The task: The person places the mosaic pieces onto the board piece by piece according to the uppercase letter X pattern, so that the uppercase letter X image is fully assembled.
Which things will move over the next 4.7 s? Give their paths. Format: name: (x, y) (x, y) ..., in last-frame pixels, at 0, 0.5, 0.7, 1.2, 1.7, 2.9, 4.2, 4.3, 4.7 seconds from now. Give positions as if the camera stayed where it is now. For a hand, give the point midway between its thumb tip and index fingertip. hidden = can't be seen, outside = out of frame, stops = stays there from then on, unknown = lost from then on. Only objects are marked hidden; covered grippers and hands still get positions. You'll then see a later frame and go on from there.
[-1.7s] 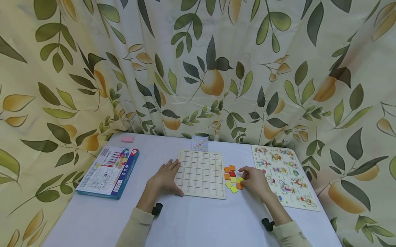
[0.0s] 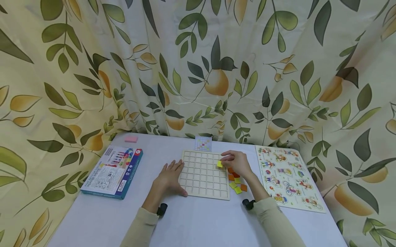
bright yellow square tile: (220, 164) (212, 162) (209, 160) (201, 159) (195, 158) stops
right hand: (228, 158) (220, 156) (217, 155) (209, 153) (204, 152) (201, 155) (233, 164) (235, 166) (242, 173)

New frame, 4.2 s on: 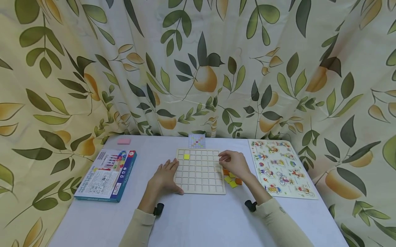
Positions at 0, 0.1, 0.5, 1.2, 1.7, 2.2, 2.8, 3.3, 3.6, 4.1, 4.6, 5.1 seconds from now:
pale yellow square tile: hidden hidden hidden (232, 175) (232, 175) (230, 170) (218, 164) (208, 161) (203, 162) (197, 162) (193, 162) (192, 162)
right hand: (226, 159) (228, 161) (235, 168) (239, 173) (239, 170) (236, 164) (225, 158) (214, 156) (210, 157) (204, 157) (200, 158) (199, 159)

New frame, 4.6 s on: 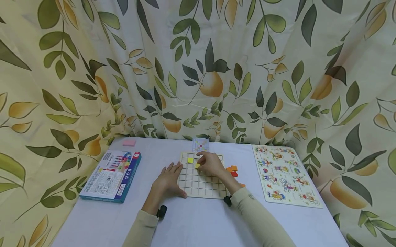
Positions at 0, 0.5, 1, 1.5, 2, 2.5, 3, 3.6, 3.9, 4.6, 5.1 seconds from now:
red square tile: (235, 174) (235, 174) (235, 174) (234, 174) (234, 174) (234, 174) (235, 174) (226, 169) (219, 170) (208, 170) (203, 171)
right hand: (204, 162) (203, 162) (205, 163) (221, 162) (238, 168) (242, 172) (241, 169) (231, 165) (226, 166) (213, 167) (209, 167)

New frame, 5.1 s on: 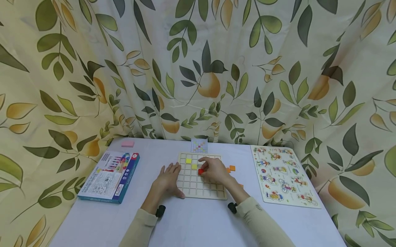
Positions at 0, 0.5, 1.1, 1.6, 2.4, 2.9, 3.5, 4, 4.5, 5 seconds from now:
pale yellow square tile: (229, 185) (229, 185) (229, 185) (229, 185) (229, 185) (229, 185) (231, 185) (229, 180) (220, 177) (212, 178)
right hand: (206, 168) (207, 169) (209, 169) (214, 169) (231, 176) (235, 184) (238, 183) (236, 178) (225, 175) (217, 175)

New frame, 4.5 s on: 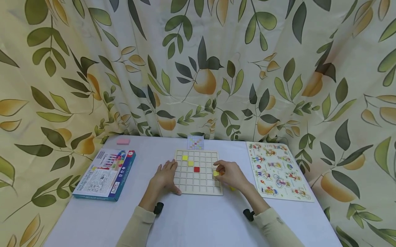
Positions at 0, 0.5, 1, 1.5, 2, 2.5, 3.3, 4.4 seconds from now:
pale yellow square tile: (217, 174) (208, 174) (204, 175) stops
bright yellow square tile: (233, 188) hidden hidden hidden hidden hidden (233, 186) (220, 182)
right hand: (221, 171) (213, 172) (211, 173) (209, 174) (209, 173) (220, 172) (240, 184) (227, 179)

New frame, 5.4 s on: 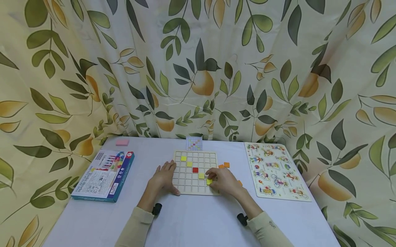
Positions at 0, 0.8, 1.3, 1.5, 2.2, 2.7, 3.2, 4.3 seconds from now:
orange square tile: (239, 183) hidden hidden hidden (238, 182) (234, 174) (224, 166) (209, 160)
right hand: (216, 180) (220, 176) (236, 177) (240, 180) (243, 181) (237, 173) (230, 165) (215, 159)

